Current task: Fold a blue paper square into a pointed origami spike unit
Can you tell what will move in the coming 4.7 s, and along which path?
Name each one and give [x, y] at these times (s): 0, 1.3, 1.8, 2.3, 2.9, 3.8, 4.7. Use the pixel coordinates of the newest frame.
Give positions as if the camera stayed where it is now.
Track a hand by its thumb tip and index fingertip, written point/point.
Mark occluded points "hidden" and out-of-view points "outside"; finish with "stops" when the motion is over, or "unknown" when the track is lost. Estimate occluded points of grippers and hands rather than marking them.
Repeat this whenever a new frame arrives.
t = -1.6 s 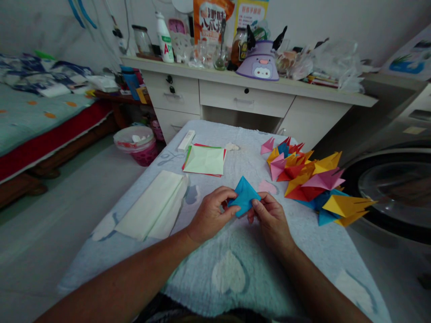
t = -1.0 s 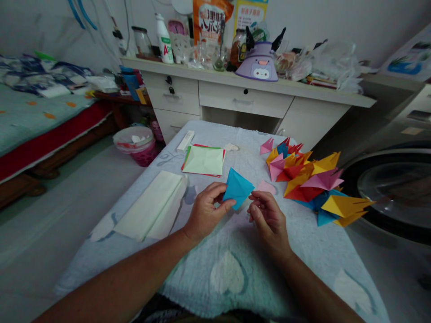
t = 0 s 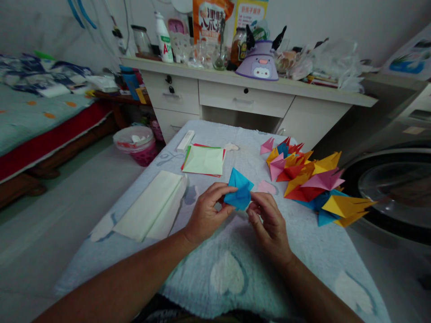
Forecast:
blue folded origami paper: [240, 189] [241, 193] [240, 196] [245, 208] [244, 219] [240, 197] [241, 199]
left hand: [233, 204]/[238, 191] [238, 207]/[241, 203] [240, 210]/[231, 184] [243, 216]/[241, 217] [244, 223]/[232, 228] [236, 207]/[233, 190] [236, 208]/[235, 194]
right hand: [251, 212]/[249, 194] [249, 209]/[250, 204] [247, 210]/[248, 216] [244, 213]/[249, 202] [248, 211]/[250, 221] [248, 210]/[246, 203] [248, 210]/[246, 203]

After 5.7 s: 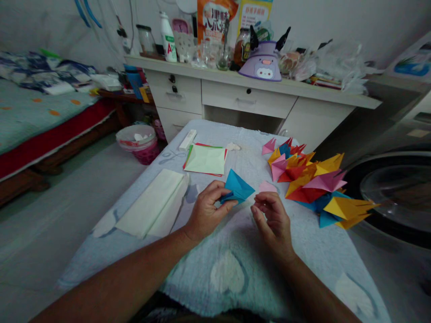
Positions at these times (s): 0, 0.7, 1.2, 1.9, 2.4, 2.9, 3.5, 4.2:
left hand: [236, 201]/[235, 200] [232, 203]/[237, 201] [236, 203]/[239, 196] [232, 201]/[237, 199] [232, 202]/[238, 201] [233, 202]/[239, 185] [234, 203]/[236, 201] [233, 204]/[237, 203]
right hand: [255, 208]/[257, 199] [253, 212]/[249, 196] [252, 214]/[249, 198] [252, 215]/[248, 199] [251, 216]/[248, 196] [250, 217]/[248, 195] [247, 221]/[247, 194] [246, 224]/[247, 195]

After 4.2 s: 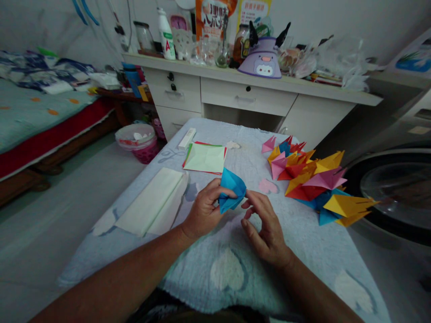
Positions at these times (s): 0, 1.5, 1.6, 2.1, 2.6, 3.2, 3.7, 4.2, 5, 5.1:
blue folded origami paper: [233, 188] [239, 198] [239, 200] [243, 206] [245, 213] stops
left hand: [233, 202]/[236, 201] [240, 211]/[242, 208] [241, 211]/[241, 209] [243, 217]/[241, 204] [247, 223]/[245, 194] [247, 227]/[245, 202] [247, 227]/[246, 203] stops
right hand: [246, 222]/[246, 193] [248, 213]/[246, 214] [248, 213]/[246, 214] [249, 210]/[250, 215] [257, 207]/[252, 209] [256, 208]/[248, 205] [257, 209]/[253, 213] [256, 211]/[248, 214] stops

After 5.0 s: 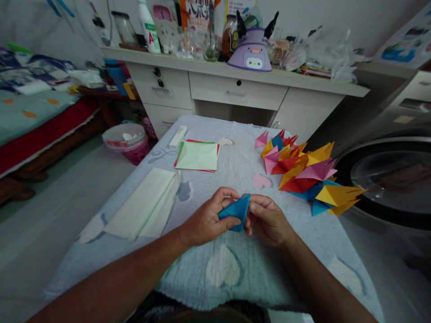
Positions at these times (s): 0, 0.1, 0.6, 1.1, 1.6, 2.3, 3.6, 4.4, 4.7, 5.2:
blue folded origami paper: [238, 211] [238, 211] [238, 212] [239, 213] [238, 213] [238, 214] [237, 214] [236, 215] [236, 218] [236, 220]
left hand: [240, 222]/[237, 202] [240, 221]/[238, 202] [237, 220]/[240, 205] [239, 221]/[243, 208] [238, 222]/[240, 205] [237, 221]/[241, 209] [243, 219]/[241, 223] [243, 220]/[238, 224] [244, 224]/[241, 226] [247, 226]/[245, 227]
right hand: [250, 204]/[240, 210] [249, 204]/[241, 210] [247, 204]/[240, 208] [248, 204]/[242, 208] [251, 206]/[242, 204] [249, 206]/[243, 208] [242, 209]/[245, 213] [245, 209]/[248, 213] [245, 213]/[247, 214] [246, 213]/[244, 214]

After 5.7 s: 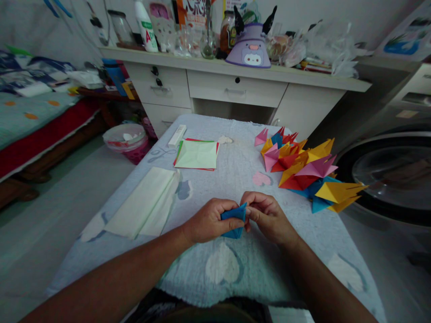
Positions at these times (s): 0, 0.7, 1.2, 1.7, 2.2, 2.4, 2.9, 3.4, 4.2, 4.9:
blue folded origami paper: [235, 217] [235, 218] [235, 216] [235, 216] [234, 212] [235, 213] [238, 209] [238, 199] [241, 198] [235, 190]
left hand: [246, 224]/[246, 227] [246, 224]/[246, 226] [245, 221]/[242, 222] [245, 221]/[238, 225] [245, 215]/[236, 220] [244, 212]/[241, 221] [243, 211]/[237, 219] [239, 207]/[235, 211] [237, 199]/[235, 205] [231, 194]/[224, 180]
right hand: [244, 210]/[243, 213] [246, 207]/[247, 215] [251, 196]/[244, 207] [246, 199]/[247, 212] [238, 207]/[244, 208] [240, 204]/[245, 207] [247, 194]/[247, 206] [242, 195]/[244, 202] [250, 192]/[252, 199] [251, 189]/[252, 200]

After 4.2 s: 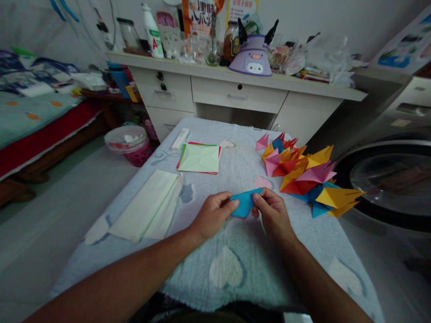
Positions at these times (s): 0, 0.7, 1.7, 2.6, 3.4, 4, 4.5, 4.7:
blue folded origami paper: [244, 202] [237, 194] [233, 212] [232, 207] stops
left hand: [240, 203]/[238, 209] [235, 198]/[227, 184] [222, 203]/[232, 202] [225, 201]/[223, 205] [230, 203]/[232, 205] [225, 203]/[232, 203] [223, 203]/[229, 204] [223, 204]/[229, 206]
right hand: [253, 196]/[254, 203] [254, 193]/[254, 204] [242, 208]/[234, 205] [238, 200]/[238, 202] [236, 200]/[236, 201] [240, 200]/[240, 196] [238, 203]/[240, 200] [238, 204]/[240, 202]

